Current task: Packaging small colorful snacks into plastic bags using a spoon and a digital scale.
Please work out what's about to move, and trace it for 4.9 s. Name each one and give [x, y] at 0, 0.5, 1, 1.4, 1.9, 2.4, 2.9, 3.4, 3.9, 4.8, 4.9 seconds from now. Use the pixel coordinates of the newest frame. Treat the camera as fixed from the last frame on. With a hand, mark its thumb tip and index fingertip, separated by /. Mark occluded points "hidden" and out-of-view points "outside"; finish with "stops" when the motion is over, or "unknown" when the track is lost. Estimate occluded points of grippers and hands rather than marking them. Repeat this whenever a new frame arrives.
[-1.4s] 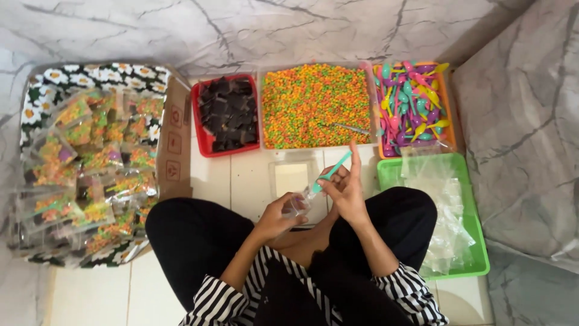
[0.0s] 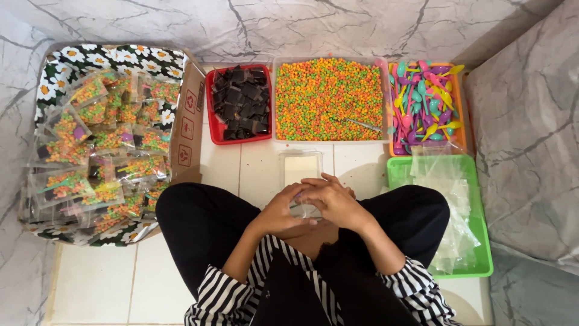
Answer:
clear plastic bag: [305, 208] [297, 166] [289, 148] [290, 135] [306, 119] [322, 108] [299, 114] [309, 111] [309, 104] [317, 102] [316, 101]
teal plastic spoon: hidden [299, 169] [290, 149] [291, 136] hidden hidden hidden hidden hidden hidden hidden
metal spoon: [360, 124] [352, 122] [348, 128] [353, 114] [343, 115] [336, 106] [354, 123] [351, 99] [372, 94] [330, 102] [333, 100]
left hand: [314, 224]/[314, 191] [311, 172]/[303, 154] [309, 152]/[294, 131] [310, 137]/[294, 117] [324, 125]/[312, 98] [336, 113]/[321, 86] [318, 114]/[301, 100] [323, 116]/[309, 95] [330, 107]/[313, 86] [333, 106]/[318, 82] [331, 105]/[317, 81]
right hand: [307, 202]/[303, 205] [361, 121]/[360, 114] [366, 123]/[367, 124] [376, 90]/[369, 96] [371, 91]/[366, 92] [356, 83]/[355, 70] [364, 98]/[362, 99] [384, 75]/[382, 71] [392, 83]/[388, 80] [340, 87]/[337, 77] [350, 87]/[349, 75]

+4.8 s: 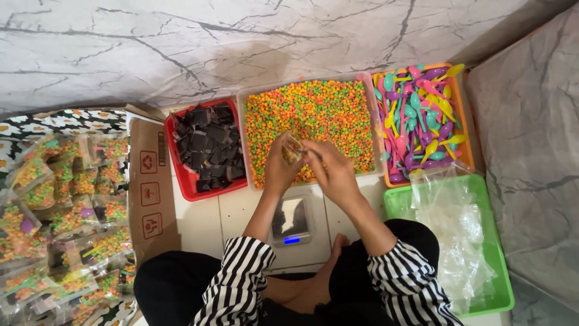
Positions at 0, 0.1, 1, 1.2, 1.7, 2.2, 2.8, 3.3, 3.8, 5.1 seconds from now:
clear plastic bag: [291, 150] [291, 149] [288, 151] [287, 152] [296, 149] [297, 159] [285, 203] [297, 214] stops
teal plastic spoon: hidden hidden hidden hidden hidden hidden [285, 208] [298, 212] stops
metal spoon: [306, 150] [308, 149] [339, 145] [344, 132] [304, 147] [342, 142] [335, 145] stops
left hand: [309, 157]/[289, 130] [307, 156]/[288, 128] [310, 166]/[293, 132] [306, 160]/[289, 132] [309, 153]/[294, 125] [307, 164]/[298, 141] [268, 213]/[264, 191] [204, 236]/[201, 242] [206, 244]/[203, 244] [202, 245]/[204, 247]
right hand: [309, 152]/[304, 141] [320, 154]/[316, 141] [363, 134]/[359, 130] [377, 123]/[373, 116] [310, 152]/[305, 141] [361, 144]/[369, 127] [300, 209]/[302, 204] [318, 210]/[321, 209] [326, 213]/[329, 199] [327, 211]/[332, 204]

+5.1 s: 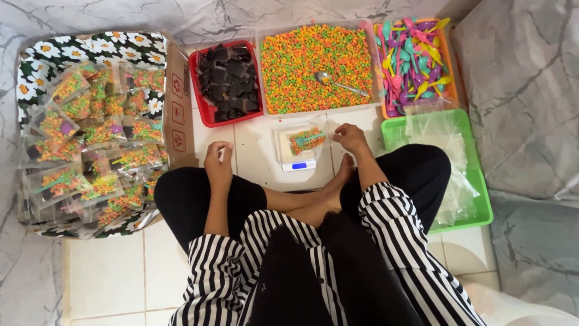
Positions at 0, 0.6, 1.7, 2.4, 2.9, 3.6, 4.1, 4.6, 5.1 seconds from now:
clear plastic bag: [308, 139] [287, 112] [273, 99] [276, 98] [283, 117] [302, 163] [307, 194] stops
dark chocolate sachet: hidden hidden hidden [225, 97] [274, 105] [298, 167] [306, 199] stops
left hand: [230, 144]/[231, 147] [233, 133]/[233, 130] [244, 104]/[242, 103] [241, 103]/[240, 101] [270, 104]/[271, 94] [293, 164]/[293, 150] [302, 197]/[300, 192] [301, 202]/[299, 194] [307, 204]/[300, 199]
right hand: [333, 137]/[337, 132] [301, 116]/[302, 114] [286, 102]/[286, 100] [286, 102]/[288, 100] [290, 118]/[288, 120] [312, 167]/[311, 168] [320, 196]/[318, 200] [317, 200]/[317, 204] [319, 200]/[316, 203]

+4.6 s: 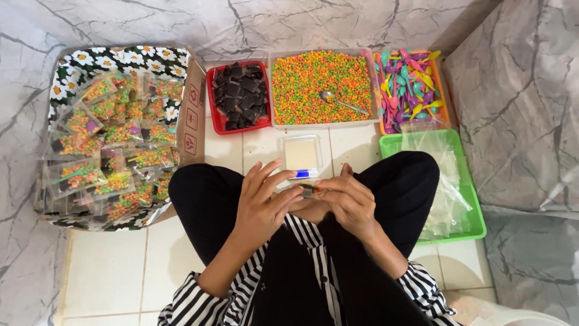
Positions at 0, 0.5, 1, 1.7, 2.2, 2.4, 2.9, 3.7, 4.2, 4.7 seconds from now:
clear plastic bag: [308, 191] [308, 191] [309, 192] [307, 199] [302, 209] [302, 208] [295, 217] [304, 204] [311, 211] [310, 213]
left hand: [303, 195]/[302, 187] [309, 197]/[303, 192] [309, 196]/[302, 191] [303, 197]/[298, 195] [304, 202]/[297, 198] [303, 201]/[290, 199] [309, 203]/[300, 203] [301, 187]/[304, 182] [315, 199]/[312, 189] [305, 194]/[313, 182]
right hand: [319, 190]/[318, 195] [320, 190]/[317, 193] [320, 191]/[319, 195] [319, 193]/[317, 194] [307, 208]/[303, 198] [308, 206]/[302, 197] [307, 210]/[305, 213] [321, 194]/[315, 189] [324, 201]/[322, 191] [318, 210]/[311, 200]

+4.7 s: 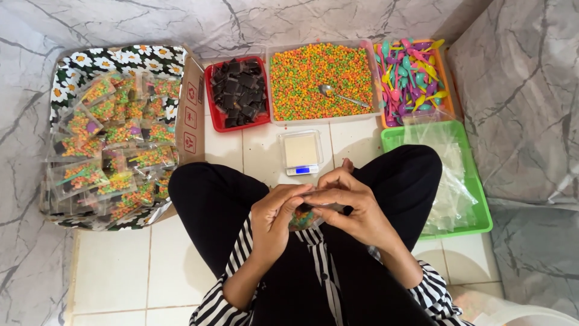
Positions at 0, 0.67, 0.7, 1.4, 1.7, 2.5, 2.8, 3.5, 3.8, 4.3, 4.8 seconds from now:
clear plastic bag: [306, 214] [305, 213] [305, 213] [315, 210] [314, 206] [317, 207] [317, 207] [315, 184] [263, 155] [100, 161] [130, 93]
teal plastic spoon: [306, 218] [303, 221] [304, 221] [318, 214] [317, 211] [321, 214] [319, 213] [319, 188] [262, 157] [103, 163] [134, 94]
dark chocolate sachet: hidden hidden hidden hidden hidden hidden hidden hidden [252, 153] [86, 171] [120, 97]
left hand: [300, 195]/[308, 183] [316, 203]/[315, 185] [317, 204]/[314, 185] [315, 199]/[312, 182] [314, 201]/[312, 190] [319, 203]/[314, 196] [319, 200]/[316, 192] [306, 182]/[306, 171] [249, 152]/[246, 144] [78, 179]/[72, 177] [111, 111]/[98, 106]
right hand: [314, 210]/[306, 201] [317, 208]/[306, 203] [318, 209]/[307, 202] [321, 204]/[326, 190] [322, 204]/[328, 187] [320, 202]/[336, 189] [318, 202]/[332, 187] [321, 184]/[335, 161] [362, 126]/[371, 105] [365, 131]/[366, 124] [363, 133]/[364, 127]

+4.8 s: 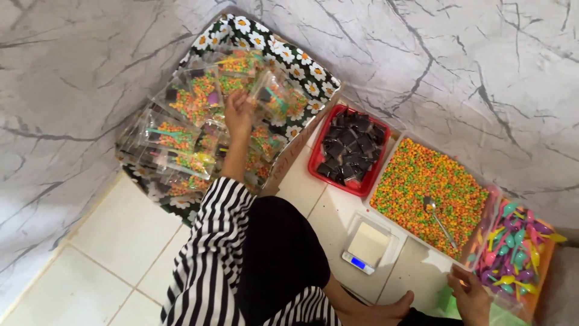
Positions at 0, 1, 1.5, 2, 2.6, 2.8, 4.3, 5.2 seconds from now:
clear plastic bag: hidden hidden hidden outside outside [472, 282] [405, 277] [454, 283]
left hand: [248, 101]/[241, 90] [335, 202]/[331, 188] [333, 193]/[327, 196] [338, 203]/[336, 197] [351, 220]/[351, 213] [384, 258]/[387, 235] [403, 305]/[411, 268] [458, 305]/[469, 277]
right hand: [451, 278]/[454, 269] outside outside outside outside [474, 319]/[501, 307] [459, 307]/[459, 300] [505, 262]/[506, 259]

